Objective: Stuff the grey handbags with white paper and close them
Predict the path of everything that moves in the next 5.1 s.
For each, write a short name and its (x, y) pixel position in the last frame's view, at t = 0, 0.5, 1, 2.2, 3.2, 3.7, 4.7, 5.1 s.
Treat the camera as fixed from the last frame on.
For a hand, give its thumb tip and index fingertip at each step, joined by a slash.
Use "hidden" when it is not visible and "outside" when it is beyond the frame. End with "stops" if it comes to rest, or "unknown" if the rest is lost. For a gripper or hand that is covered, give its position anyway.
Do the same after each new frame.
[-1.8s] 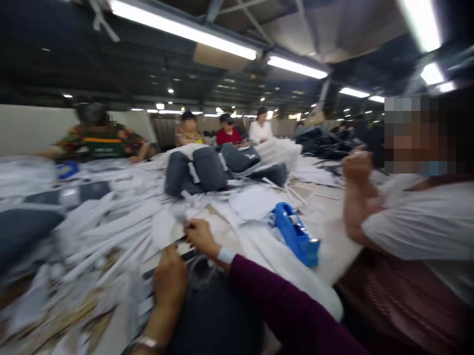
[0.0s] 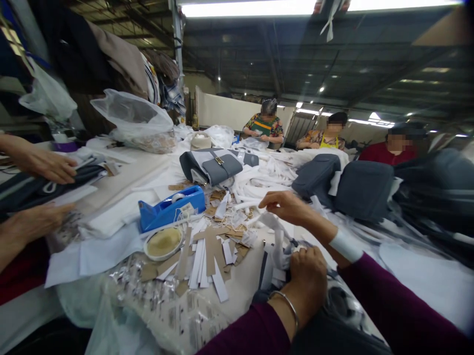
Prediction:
dark grey handbag: (318, 330) hidden hidden outside stops
brown hang tag with string: hidden (228, 224) (270, 189) (396, 269) outside (444, 308) (390, 316) (371, 303)
right hand: (270, 215)/(259, 218) (231, 223)/(230, 227) (272, 165)/(272, 169) outside/(447, 252) outside outside/(459, 293) (353, 256)/(359, 260) (340, 270)/(332, 258)

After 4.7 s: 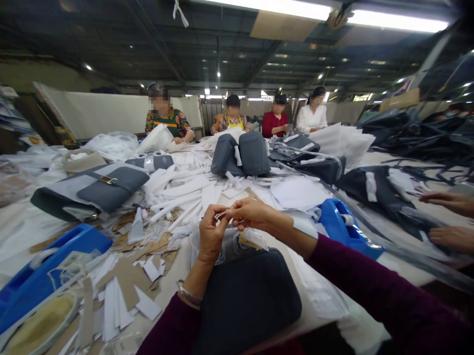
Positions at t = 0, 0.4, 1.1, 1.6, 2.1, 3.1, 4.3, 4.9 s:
dark grey handbag: (248, 296) (248, 296) (248, 296) (248, 296) (248, 296) (252, 280) (255, 279) (254, 283)
brown hang tag with string: (250, 240) (244, 238) (250, 239) (247, 237) (254, 220) hidden hidden hidden
left hand: (231, 214)/(228, 212) (215, 209)/(216, 213) (225, 211)/(222, 210) (210, 207)/(203, 204) (218, 206)/(212, 198) (232, 222)/(231, 218) (229, 214)/(222, 206) (223, 213)/(214, 200)
right hand: (223, 216)/(231, 215) (227, 229)/(222, 223) (229, 215)/(227, 201) (229, 217)/(224, 220) (235, 204)/(236, 207) (237, 217)/(234, 219) (235, 204)/(234, 204) (234, 206)/(228, 207)

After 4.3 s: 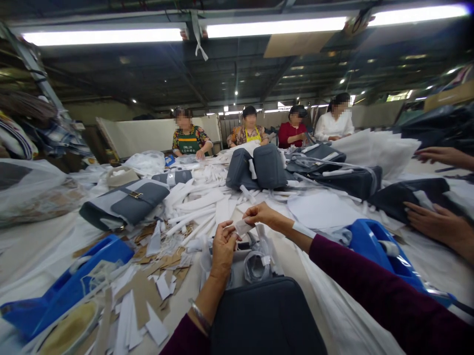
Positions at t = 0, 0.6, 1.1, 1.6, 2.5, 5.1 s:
dark grey handbag: (267, 316) (266, 319) (265, 321) (265, 320) (263, 326) (266, 311)
left hand: (239, 234)/(232, 224) (233, 232)/(225, 217) (237, 232)/(229, 218) (234, 233)/(232, 220) (245, 244)/(256, 228) (246, 243)/(249, 241)
right hand: (246, 222)/(245, 222) (245, 224)/(240, 225) (240, 232)/(241, 231) (241, 233)/(241, 232) (261, 214)/(260, 216) (367, 259)/(359, 262)

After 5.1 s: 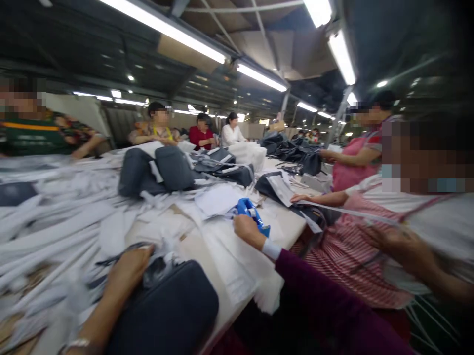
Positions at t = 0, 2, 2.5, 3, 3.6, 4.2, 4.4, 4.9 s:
dark grey handbag: (167, 311) (160, 315) (167, 316) (160, 331) (149, 344) (151, 348) outside (147, 350)
translucent plastic strip: hidden hidden hidden hidden outside (102, 271) (98, 279) (118, 272)
left hand: (145, 258)/(151, 253) (101, 270)/(120, 253) (114, 259)/(121, 258) (111, 254)/(115, 252) (119, 252)/(112, 255) (72, 263)/(70, 264) (75, 265)/(68, 265) (107, 286)/(96, 248)

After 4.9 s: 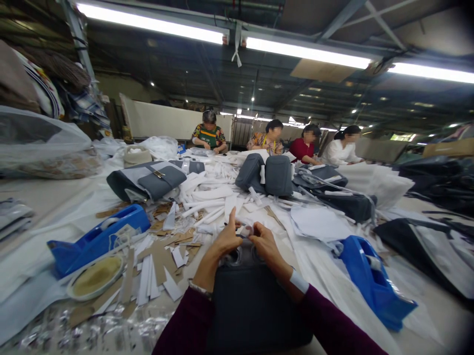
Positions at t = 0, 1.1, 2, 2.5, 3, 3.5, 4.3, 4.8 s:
translucent plastic strip: (246, 235) (245, 237) (244, 264) (244, 269) (247, 279) (250, 276) (252, 285) (255, 279)
left hand: (238, 239)/(237, 212) (237, 240)/(244, 225) (240, 238)/(245, 237) unknown
right hand: (251, 236)/(252, 237) (254, 230)/(250, 227) (253, 283)/(236, 265) (253, 287)/(236, 281) (254, 306)/(239, 298) (252, 337)/(242, 307) (253, 346)/(246, 322) (257, 348)/(249, 326)

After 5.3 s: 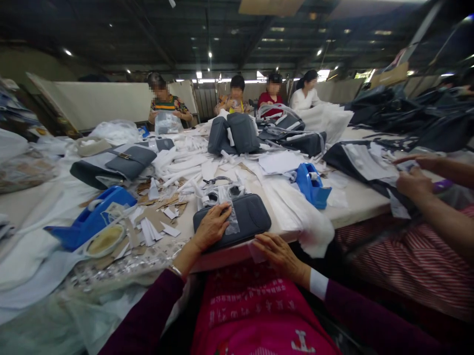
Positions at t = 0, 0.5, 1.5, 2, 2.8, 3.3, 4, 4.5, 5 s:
translucent plastic strip: (229, 214) (230, 215) (230, 214) (226, 207) (227, 202) (232, 209) (232, 209) (231, 212) (227, 207)
piece of clear tape: (256, 252) (233, 256) (232, 257) (234, 231) (235, 233) stops
left hand: (229, 222)/(234, 209) (233, 228)/(236, 212) (234, 226)/(235, 210) (223, 228)/(226, 203) (231, 228)/(235, 218) (233, 237)/(240, 224) stops
right hand: (269, 253)/(255, 246) (238, 260)/(232, 261) (236, 257)/(232, 264) (228, 216)/(227, 220) (232, 211)/(231, 207) (298, 174)/(292, 173) (331, 175)/(332, 172) (336, 200)/(336, 204) (231, 215)/(235, 217)

